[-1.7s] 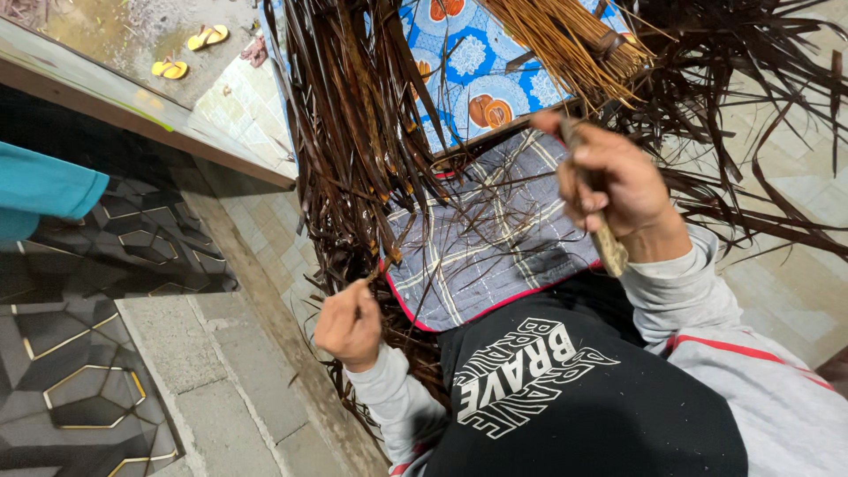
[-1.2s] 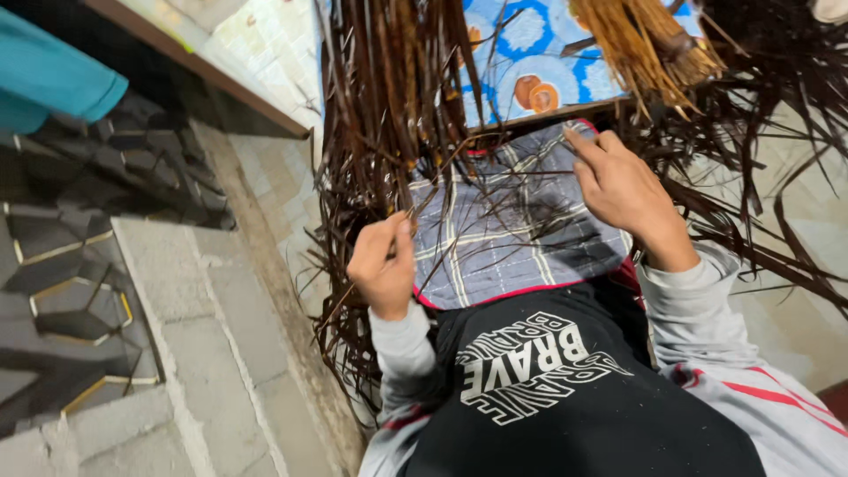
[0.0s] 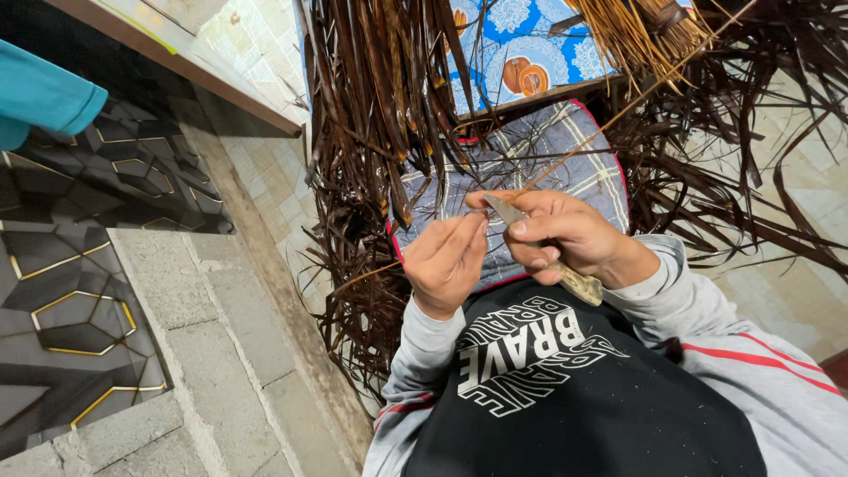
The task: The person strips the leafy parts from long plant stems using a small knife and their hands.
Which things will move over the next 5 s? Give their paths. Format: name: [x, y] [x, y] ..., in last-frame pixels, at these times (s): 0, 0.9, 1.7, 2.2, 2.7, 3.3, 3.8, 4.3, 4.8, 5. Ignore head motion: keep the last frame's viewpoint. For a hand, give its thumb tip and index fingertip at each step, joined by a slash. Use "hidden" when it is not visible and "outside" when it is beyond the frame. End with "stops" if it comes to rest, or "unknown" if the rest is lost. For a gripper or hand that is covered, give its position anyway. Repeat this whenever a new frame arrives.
small knife with pale handle: [541, 249] [576, 234] [574, 240] [603, 225] [605, 212] [559, 249] [597, 221] [597, 211] [531, 208] [517, 226]
long thin palm leaf stem: [517, 193] [523, 200] [537, 197] [535, 191] [537, 183] [519, 207] [525, 189] [517, 189] [486, 188] [477, 200]
left hand: [484, 218]/[486, 218] [462, 234]/[465, 231] [457, 247]/[462, 245] [447, 252]/[453, 251] [456, 241]/[462, 232] [479, 231]/[490, 226] [448, 241]/[457, 236] [431, 245]/[440, 240] [474, 205]/[478, 196] [472, 207]/[476, 201]
right hand: [518, 230]/[478, 202] [554, 213]/[512, 169] [557, 214]/[515, 174] [586, 193]/[551, 147] [591, 179]/[564, 128] [536, 221]/[499, 194] [580, 188]/[544, 155] [582, 175]/[548, 141] [506, 173]/[488, 153] [499, 196]/[477, 171]

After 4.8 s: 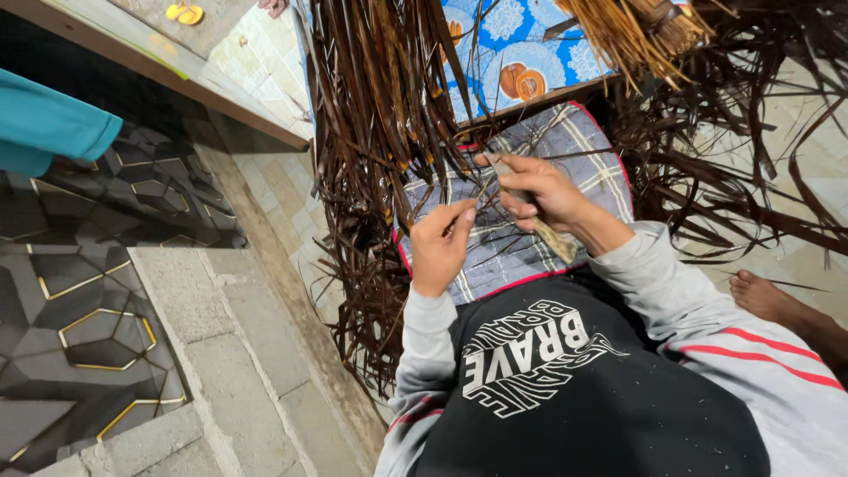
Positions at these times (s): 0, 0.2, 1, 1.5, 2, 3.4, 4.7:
small knife with pale handle: [529, 209] [517, 228] [541, 216] [543, 218] [557, 213] [542, 240] [573, 213]
long thin palm leaf stem: [484, 192] [477, 204] [478, 205] [477, 206] [478, 200] [478, 209] [480, 209]
left hand: [472, 210]/[476, 201] [471, 211]/[475, 205] [460, 229]/[463, 222] [454, 229]/[457, 223] [445, 233]/[448, 224] [452, 232]/[456, 228] [442, 239]/[446, 236]
right hand: [503, 177]/[484, 157] [498, 199]/[475, 175] [514, 180]/[492, 163] [520, 182]/[499, 163] [536, 172]/[514, 154] [521, 201]/[493, 177] [555, 169]/[532, 142]

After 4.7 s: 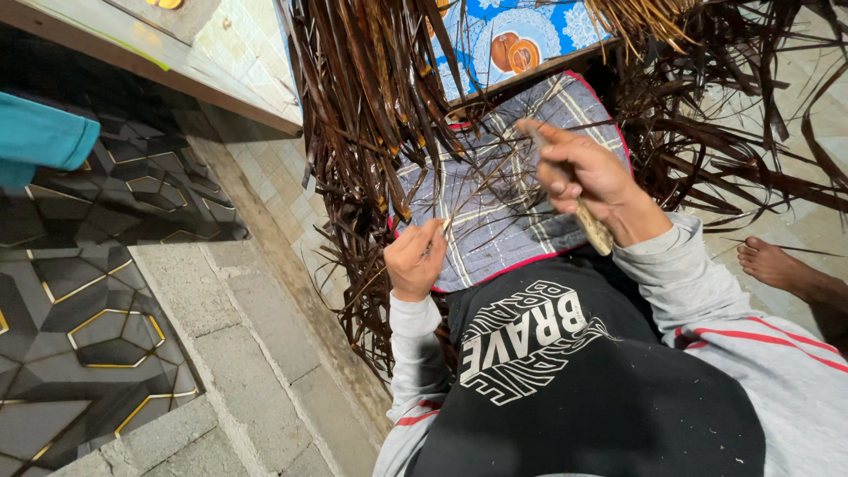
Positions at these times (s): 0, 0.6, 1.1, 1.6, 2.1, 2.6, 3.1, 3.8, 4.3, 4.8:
small knife with pale handle: [571, 193] [542, 226] [572, 200] [620, 154] [550, 207] [567, 194] [563, 199] [577, 191] [598, 186] [567, 213]
long thin palm leaf stem: [474, 193] [475, 195] [475, 189] [461, 186] [474, 191] [472, 191] [474, 186] [475, 192] [414, 214] [455, 203]
left hand: [437, 227]/[441, 223] [450, 219]/[455, 214] [436, 228]/[440, 223] [407, 234]/[406, 226] [437, 226]/[441, 220] [429, 231]/[432, 226] [437, 222]/[441, 216] [426, 236]/[430, 227] [413, 221]/[411, 214] [438, 219]/[442, 212]
right hand: [551, 148]/[526, 120] [519, 192]/[489, 160] [546, 160]/[517, 129] [598, 110]/[582, 79] [531, 167]/[508, 145] [544, 152]/[521, 135] [540, 157]/[514, 139] [557, 145]/[528, 136] [585, 133]/[562, 125] [545, 169]/[522, 142]

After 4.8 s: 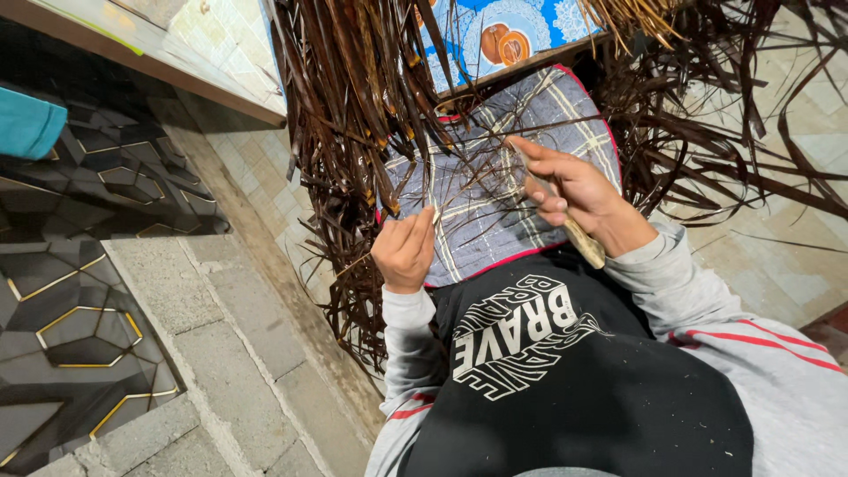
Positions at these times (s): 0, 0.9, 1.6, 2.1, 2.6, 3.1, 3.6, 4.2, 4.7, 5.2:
small knife with pale handle: [558, 209] [549, 187] [533, 189] [557, 178] [600, 128] [546, 172] [538, 181] [550, 185] [603, 123] [522, 200]
long thin palm leaf stem: [447, 199] [471, 179] [474, 149] [633, 51] [496, 138] [477, 168] [473, 156] [468, 171] [422, 204] [463, 187]
left hand: [429, 215]/[433, 208] [459, 192]/[476, 178] [472, 166]/[452, 137] [461, 198]/[468, 191] [372, 236]/[379, 230] [479, 181]/[477, 170] [476, 163]/[482, 155] [460, 183]/[467, 171] [420, 215]/[424, 205] [457, 198]/[464, 186]
right hand: [536, 165]/[514, 138] [516, 188]/[521, 178] [524, 179]/[513, 177] [538, 141]/[527, 117] [596, 78]/[586, 59] [536, 131]/[531, 111] [522, 148]/[513, 111] [527, 145]/[511, 118] [589, 80]/[580, 54] [498, 172]/[484, 136]

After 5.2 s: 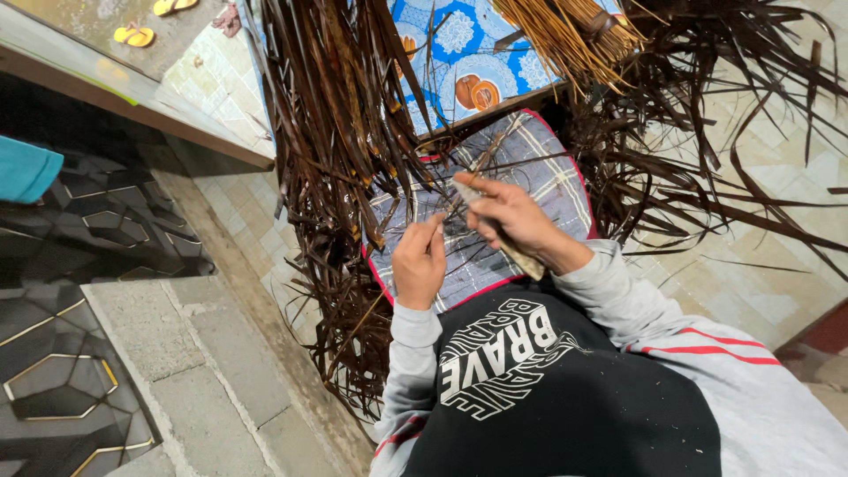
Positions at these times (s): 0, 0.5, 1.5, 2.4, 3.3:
small knife with pale handle: [497, 229] [498, 233] [486, 248] [530, 165] [488, 233]
long thin palm leaf stem: [443, 219] [449, 220] [425, 242] [415, 251] [417, 250]
right hand: [474, 204]/[459, 172] [473, 211]/[456, 191] [461, 228]/[448, 200] [516, 138]/[508, 116] [463, 210]/[445, 192]

